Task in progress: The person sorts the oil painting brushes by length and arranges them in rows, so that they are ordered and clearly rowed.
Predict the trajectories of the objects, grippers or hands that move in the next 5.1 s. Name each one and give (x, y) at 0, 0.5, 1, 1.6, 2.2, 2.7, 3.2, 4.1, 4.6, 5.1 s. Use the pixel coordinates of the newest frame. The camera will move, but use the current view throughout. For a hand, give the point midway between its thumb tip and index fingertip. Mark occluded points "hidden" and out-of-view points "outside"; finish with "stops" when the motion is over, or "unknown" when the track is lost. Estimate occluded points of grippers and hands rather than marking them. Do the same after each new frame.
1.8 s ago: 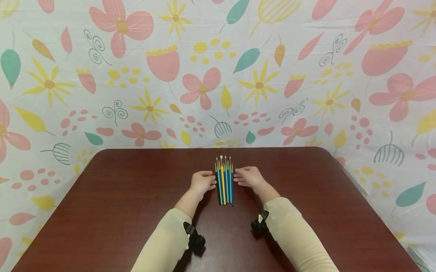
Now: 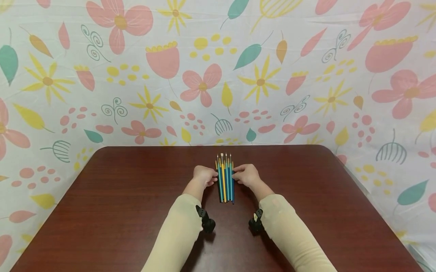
short black paintbrush: (218, 182) (220, 182) (219, 182) (213, 181) (210, 180) (207, 179) (200, 177) (171, 164) (165, 161) (164, 160)
left hand: (223, 172) (227, 173) (224, 174) (222, 174) (217, 170) (212, 169) (206, 167) (178, 159) (170, 158) (170, 157)

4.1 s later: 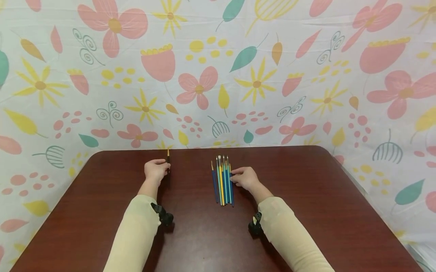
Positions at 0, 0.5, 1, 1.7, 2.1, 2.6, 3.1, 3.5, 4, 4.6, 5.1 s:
short dark blue paintbrush: (215, 182) (215, 182) (215, 182) (215, 182) (215, 182) (215, 182) (215, 182) (202, 192) (197, 193) (193, 191) (190, 188)
left hand: (175, 162) (167, 161) (167, 160) (172, 157) (185, 158) (195, 163) (202, 167) (206, 169) (203, 170) (201, 169) (199, 167)

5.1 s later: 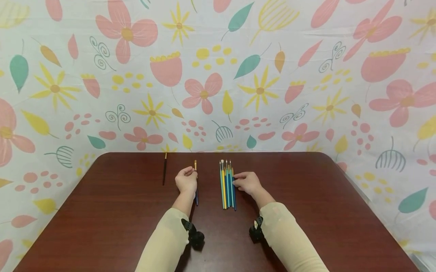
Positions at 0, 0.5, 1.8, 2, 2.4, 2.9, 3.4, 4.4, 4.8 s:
short dark blue paintbrush: (196, 183) (190, 182) (173, 175) (168, 172) (159, 170) stops
left hand: (202, 170) (194, 167) (179, 163) (174, 161) (166, 159) (165, 159) (168, 160) (169, 157) (184, 160)

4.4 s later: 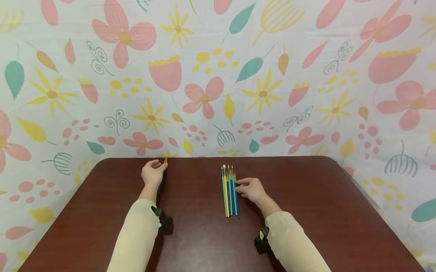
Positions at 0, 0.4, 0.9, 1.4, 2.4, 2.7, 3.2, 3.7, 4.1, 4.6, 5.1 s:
long mint green paintbrush: (224, 192) (224, 192) (224, 192) (224, 192) (226, 191) (226, 191) (225, 192) (223, 192) (218, 194) (208, 198) (192, 202)
left hand: (169, 161) (185, 166) (213, 173) (224, 175) (230, 180) (232, 180) (231, 180) (229, 181) (225, 182) (215, 185) (199, 185)

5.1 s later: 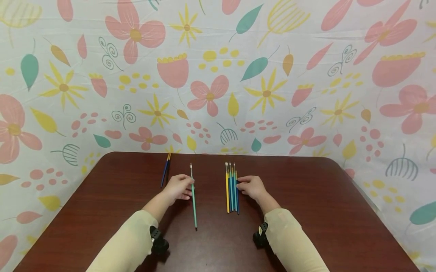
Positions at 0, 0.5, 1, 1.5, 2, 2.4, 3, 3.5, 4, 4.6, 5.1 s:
long mint green paintbrush: (193, 197) (177, 201) (166, 204) (155, 208) (154, 215) (153, 218) (154, 217) stops
left hand: (201, 181) (186, 181) (174, 184) (165, 190) (167, 199) (167, 202) (168, 193) (178, 186) (201, 179) (228, 176) (230, 167)

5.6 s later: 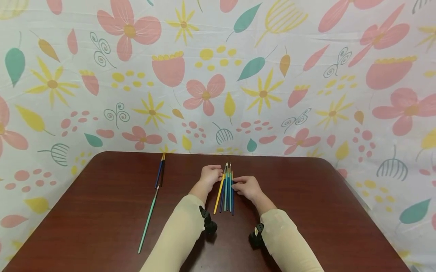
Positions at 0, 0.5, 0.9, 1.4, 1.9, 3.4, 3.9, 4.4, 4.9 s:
long yellow paintbrush: (221, 188) (219, 189) (219, 188) (213, 190) (202, 191) (145, 207) (144, 214) stops
left hand: (228, 168) (233, 172) (230, 170) (222, 168) (211, 168) (157, 182) (156, 189) stops

